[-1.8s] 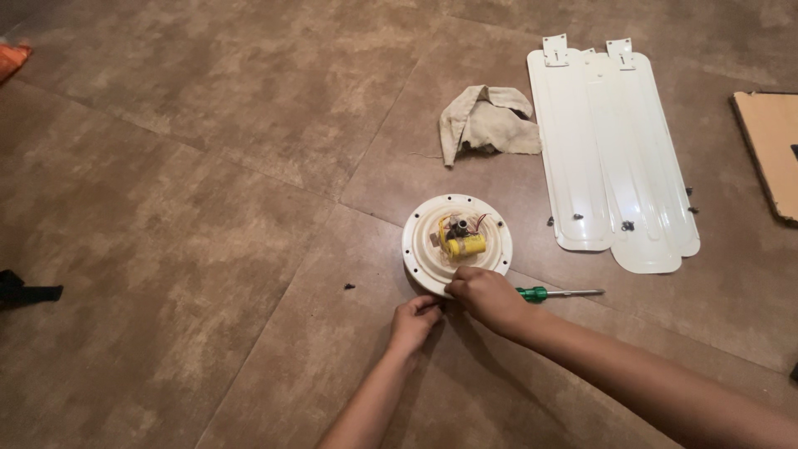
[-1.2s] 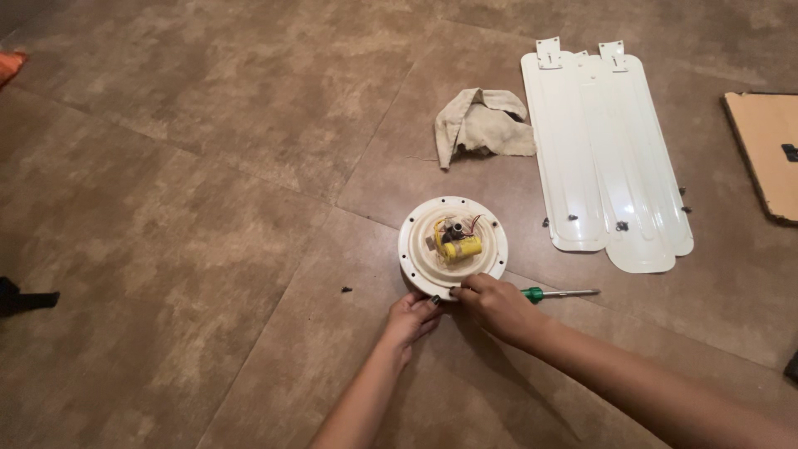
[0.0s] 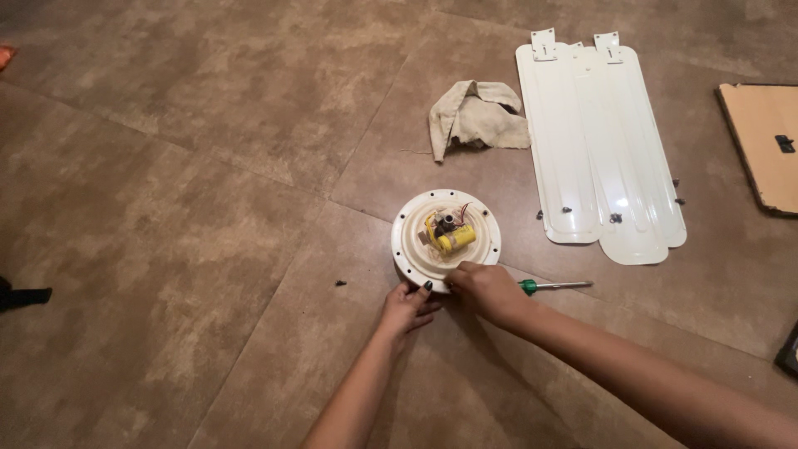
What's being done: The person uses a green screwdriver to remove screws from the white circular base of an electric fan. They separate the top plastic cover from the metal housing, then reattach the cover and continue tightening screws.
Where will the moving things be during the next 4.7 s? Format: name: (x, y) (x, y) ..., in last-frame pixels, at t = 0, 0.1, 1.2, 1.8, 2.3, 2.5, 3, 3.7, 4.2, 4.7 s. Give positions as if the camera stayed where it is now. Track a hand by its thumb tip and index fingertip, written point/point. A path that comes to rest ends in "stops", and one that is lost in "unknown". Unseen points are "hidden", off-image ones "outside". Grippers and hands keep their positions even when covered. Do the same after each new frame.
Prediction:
green-handled screwdriver: (534, 287) (534, 287) (534, 287) (494, 276) (486, 249) (474, 259) (472, 262) (465, 266) (474, 264) (471, 262)
left hand: (427, 286)/(426, 286) (427, 287)/(427, 285) (404, 264)/(412, 265) (414, 277)/(421, 278) (428, 289)/(431, 286) stops
right hand: (456, 291)/(453, 285) (455, 289)/(454, 284) (499, 237)/(495, 250) (504, 279)/(493, 266) (486, 254)/(485, 224) (477, 260)/(480, 231) (465, 266)/(480, 238) (469, 258)/(462, 229) (458, 275)/(469, 252) (461, 268)/(467, 245)

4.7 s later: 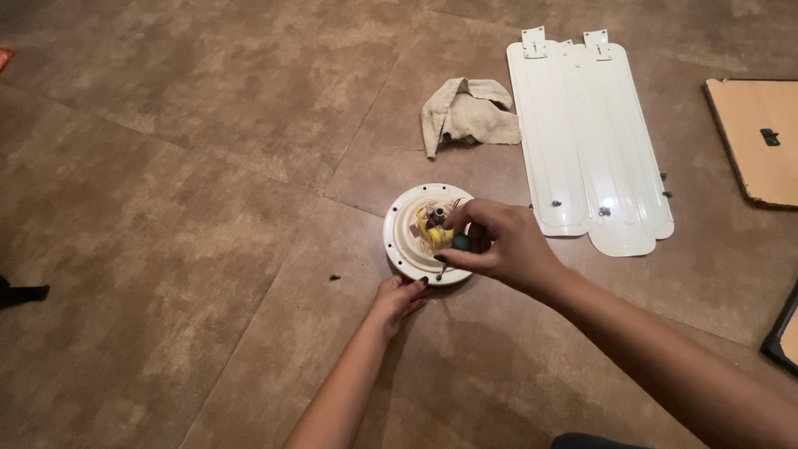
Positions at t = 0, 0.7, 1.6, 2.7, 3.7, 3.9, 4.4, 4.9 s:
right hand: (446, 254)/(452, 232) (451, 251)/(460, 230) (461, 248)/(436, 228) (442, 255)/(451, 228) (460, 247)/(448, 227) (448, 251)/(459, 228) (450, 257)/(458, 231) (467, 245)/(448, 225)

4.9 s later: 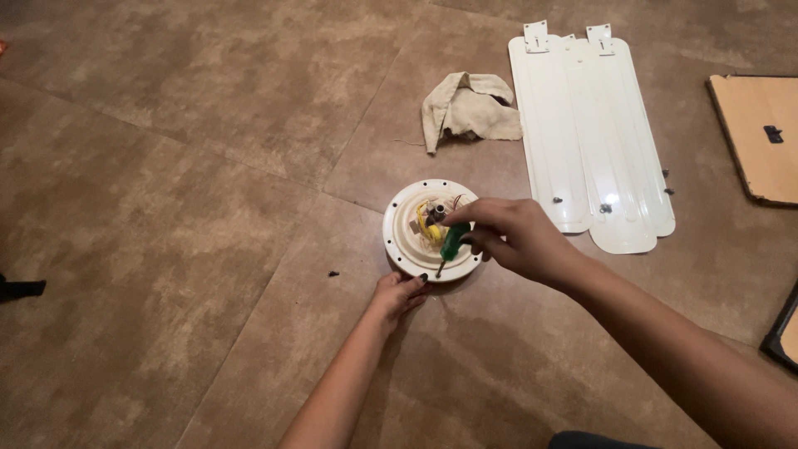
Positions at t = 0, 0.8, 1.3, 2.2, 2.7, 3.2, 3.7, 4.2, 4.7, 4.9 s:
left hand: (422, 278)/(423, 274) (421, 277)/(422, 272) (420, 277)/(421, 273) (422, 278)/(422, 273) (420, 278)/(422, 274) (421, 278)/(422, 274) (420, 278)/(421, 273) (412, 266)/(418, 270) stops
right hand: (470, 242)/(451, 222) (457, 244)/(465, 226) (454, 254)/(458, 229) (455, 248)/(439, 224) (452, 249)/(452, 233) (455, 254)/(462, 234) (464, 235)/(449, 219) (464, 250)/(445, 231) (464, 238)/(438, 215) (459, 228)/(444, 205)

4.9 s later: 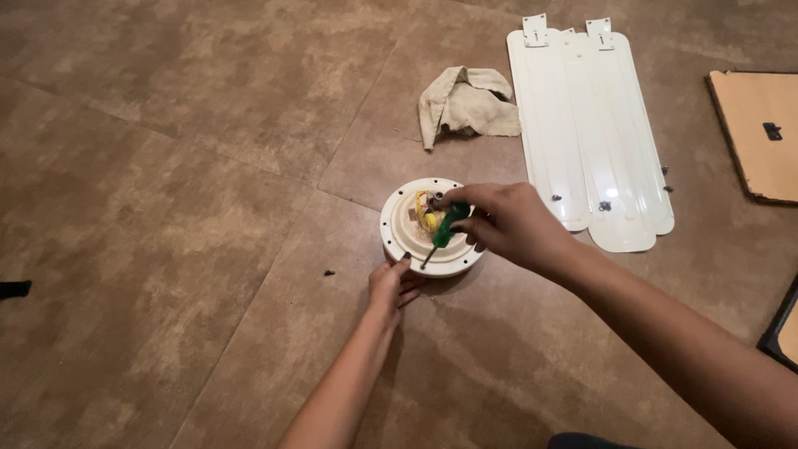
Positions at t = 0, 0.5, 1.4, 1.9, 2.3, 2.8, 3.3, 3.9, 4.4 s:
green-handled screwdriver: (441, 237) (439, 237) (442, 243) (443, 251) (448, 253) (448, 255) (447, 254) (438, 240) (430, 242)
right hand: (460, 224)/(445, 201) (442, 233)/(435, 208) (454, 245)/(440, 223) (462, 248)/(442, 240) (457, 260)/(447, 249) (456, 261)/(446, 250) (456, 263)/(442, 248) (453, 233)/(427, 216) (443, 236)/(421, 214)

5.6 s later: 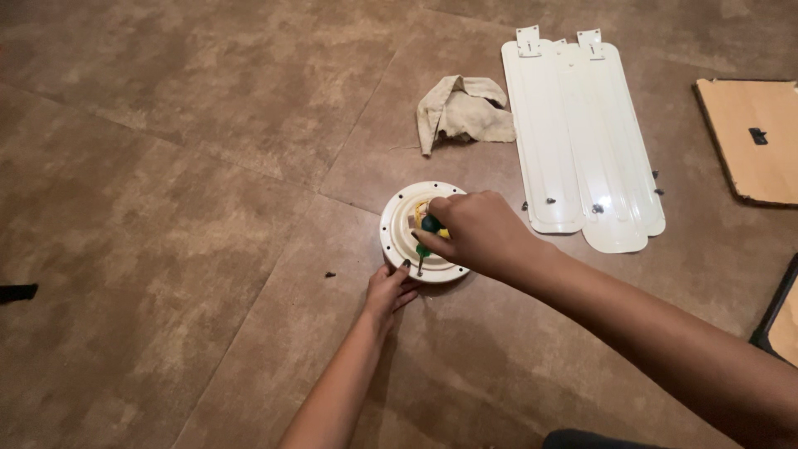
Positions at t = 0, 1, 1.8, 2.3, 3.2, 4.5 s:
green-handled screwdriver: (425, 243) (435, 244) (435, 244) (422, 263) hidden (506, 171)
small dark screw: (419, 273) (419, 272) (420, 273) (419, 271) hidden (405, 195)
left hand: (406, 265)/(409, 260) (405, 264)/(409, 263) (405, 264)/(409, 264) (405, 264)/(410, 262) (408, 266)/(410, 261) (356, 264)/(349, 255)
right hand: (422, 238)/(440, 221) (443, 238)/(437, 216) (442, 241)/(437, 217) (434, 260)/(434, 254) (432, 277)/(441, 275) (526, 179)/(515, 178)

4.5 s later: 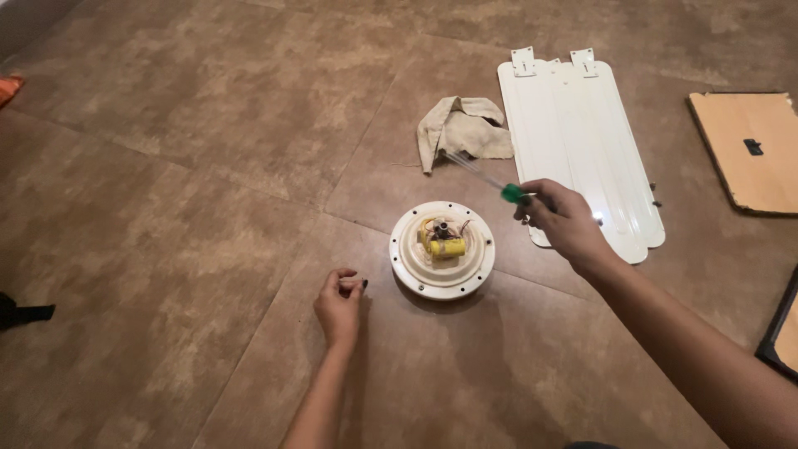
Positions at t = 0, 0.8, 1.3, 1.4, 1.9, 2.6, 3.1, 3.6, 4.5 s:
green-handled screwdriver: (505, 191) (493, 218) (496, 238) (492, 243) (480, 251) (493, 252) (494, 312) (477, 305) (476, 300)
small dark screw: hidden (344, 294) (362, 268) (375, 263) (419, 283) (422, 287) (417, 275) (424, 265) (434, 264)
left hand: (360, 283)/(353, 274) (336, 299)/(338, 293) (358, 276)/(358, 264) (372, 271)/(371, 261) (415, 288)/(414, 281) (418, 292)/(418, 287) (414, 289)/(415, 283) (423, 287)/(426, 279) (433, 293)/(439, 280)
right hand: (524, 198)/(514, 197) (489, 230)/(496, 230) (494, 251)/(493, 258) (493, 257)/(491, 263) (481, 267)/(481, 271) (491, 268)/(498, 260) (509, 313)/(500, 301) (498, 312)/(488, 293) (497, 310)/(487, 288)

